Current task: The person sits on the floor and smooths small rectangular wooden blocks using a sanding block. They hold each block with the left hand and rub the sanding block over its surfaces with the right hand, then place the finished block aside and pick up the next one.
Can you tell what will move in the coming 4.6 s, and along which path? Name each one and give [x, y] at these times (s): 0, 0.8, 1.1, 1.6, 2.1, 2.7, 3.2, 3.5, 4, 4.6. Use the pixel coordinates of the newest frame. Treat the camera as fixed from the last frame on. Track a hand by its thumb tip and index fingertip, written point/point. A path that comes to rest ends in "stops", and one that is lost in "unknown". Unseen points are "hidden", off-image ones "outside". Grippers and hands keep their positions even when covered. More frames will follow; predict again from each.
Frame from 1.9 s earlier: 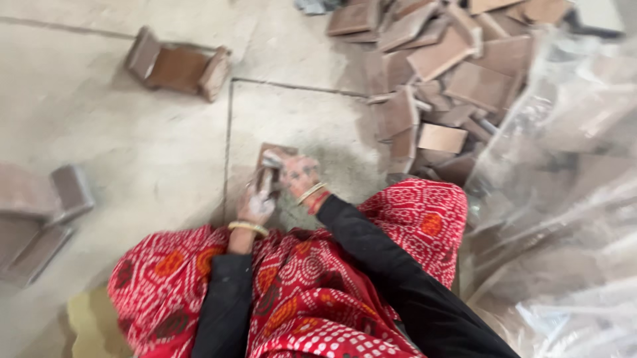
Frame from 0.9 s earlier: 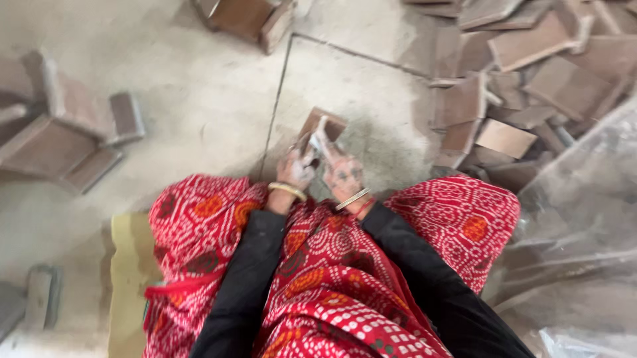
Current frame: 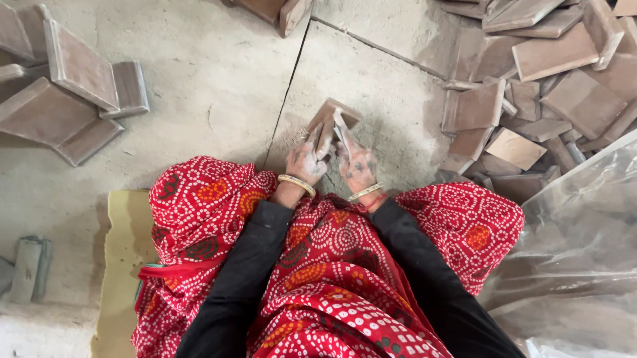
brown T-shaped wooden block: [325, 127] [331, 129] [333, 126] [330, 120] [323, 120] [322, 116] [322, 116] [318, 113] [324, 115] [334, 122]
folded grey sandpaper pad: [339, 127] [346, 123] [322, 156] [321, 138] [337, 115] [323, 122] [308, 140] [321, 116] [314, 131] [323, 147]
left hand: [325, 159]/[322, 134] [326, 159]/[320, 142] [324, 159]/[318, 142] [318, 157]/[314, 135] [322, 148]/[312, 123] [317, 153]/[311, 130] [310, 153]/[317, 130] [312, 153]/[315, 129] [318, 153]/[315, 132] [316, 156]/[316, 132]
right hand: [340, 143]/[338, 120] [349, 143]/[345, 122] [342, 161]/[329, 133] [335, 160]/[327, 130] [337, 147]/[338, 115] [329, 149]/[329, 117] [327, 157]/[319, 125] [330, 150]/[322, 116] [331, 149]/[321, 116] [348, 148]/[334, 123]

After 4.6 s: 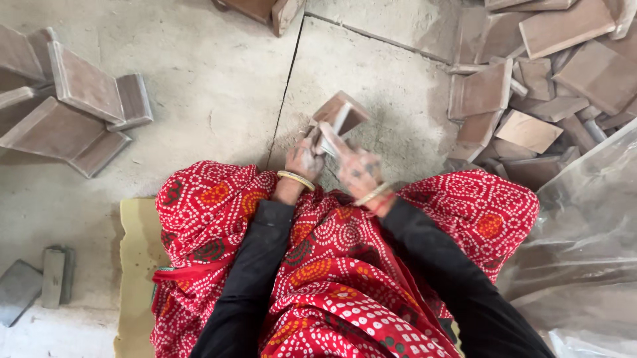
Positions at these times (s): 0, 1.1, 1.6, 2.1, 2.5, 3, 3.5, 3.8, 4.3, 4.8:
brown T-shaped wooden block: [337, 117] [332, 127] [329, 116] [332, 115] [335, 120] [327, 124] [326, 127] [329, 126] [339, 130] [332, 130]
folded grey sandpaper pad: [326, 143] [351, 123] [319, 143] [321, 143] [324, 152] [332, 117] [347, 127] [341, 114] [351, 118] [346, 123]
left hand: [322, 153]/[320, 129] [320, 156]/[317, 131] [323, 153]/[314, 134] [324, 155]/[318, 143] [325, 157]/[316, 139] [328, 138]/[327, 120] [326, 144]/[321, 118] [332, 143]/[326, 121] [334, 151]/[332, 131] [337, 147]/[332, 128]
right hand: [352, 143]/[336, 118] [354, 152]/[346, 120] [342, 156]/[331, 126] [339, 150]/[329, 120] [342, 153]/[321, 129] [339, 129]/[333, 98] [349, 143]/[357, 123] [351, 124]/[344, 100] [359, 129]/[352, 111] [357, 136]/[351, 115]

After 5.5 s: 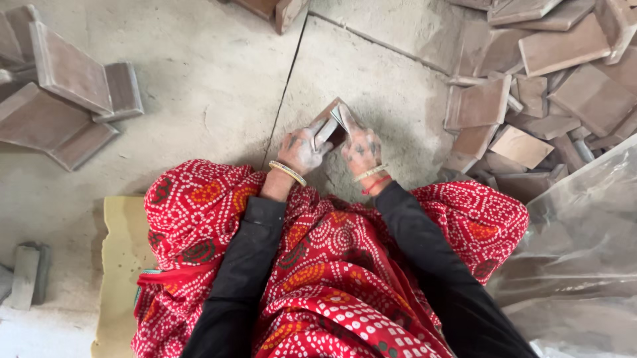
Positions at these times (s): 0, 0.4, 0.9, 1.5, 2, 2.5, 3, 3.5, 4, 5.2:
folded grey sandpaper pad: [340, 116] [327, 127] [337, 123] [348, 141] [341, 130] [329, 111] [354, 170] [340, 134] [338, 135] [352, 149]
left hand: [325, 148]/[321, 124] [313, 151]/[311, 128] [316, 141]/[322, 120] [322, 119]/[302, 117] [320, 119]/[302, 121] [318, 116]/[299, 117] [313, 116]/[294, 121] [321, 123]/[304, 119] stops
right hand: [346, 145]/[341, 112] [337, 157]/[328, 128] [341, 146]/[340, 115] [350, 146]/[354, 127] [341, 126]/[344, 120] [337, 116]/[334, 90] [356, 160]/[358, 167] [342, 136]/[346, 119] [341, 126]/[342, 105] [357, 133]/[365, 138]

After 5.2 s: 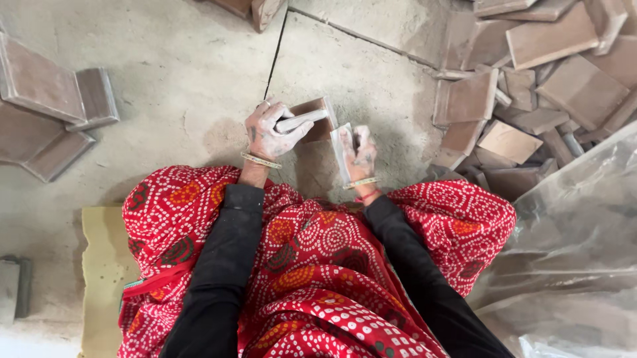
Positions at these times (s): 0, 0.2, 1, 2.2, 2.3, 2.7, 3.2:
brown T-shaped wooden block: [309, 119] [306, 117] [309, 117] [319, 115] [320, 114] [327, 113] [336, 117]
folded grey sandpaper pad: [340, 147] [341, 134] [335, 130] [369, 154] [358, 142] [358, 110] [369, 114]
left hand: [307, 120]/[288, 121] [309, 116]/[289, 117] [310, 118]/[287, 119] [323, 111]/[302, 109] [326, 110]/[302, 108] [330, 111]/[318, 102] [339, 115]/[323, 105]
right hand: [345, 131]/[354, 135] [342, 120]/[353, 126] [336, 127]/[336, 105] [371, 135]/[373, 138] [359, 123]/[368, 126] [359, 106]/[375, 88] [360, 112]/[371, 94]

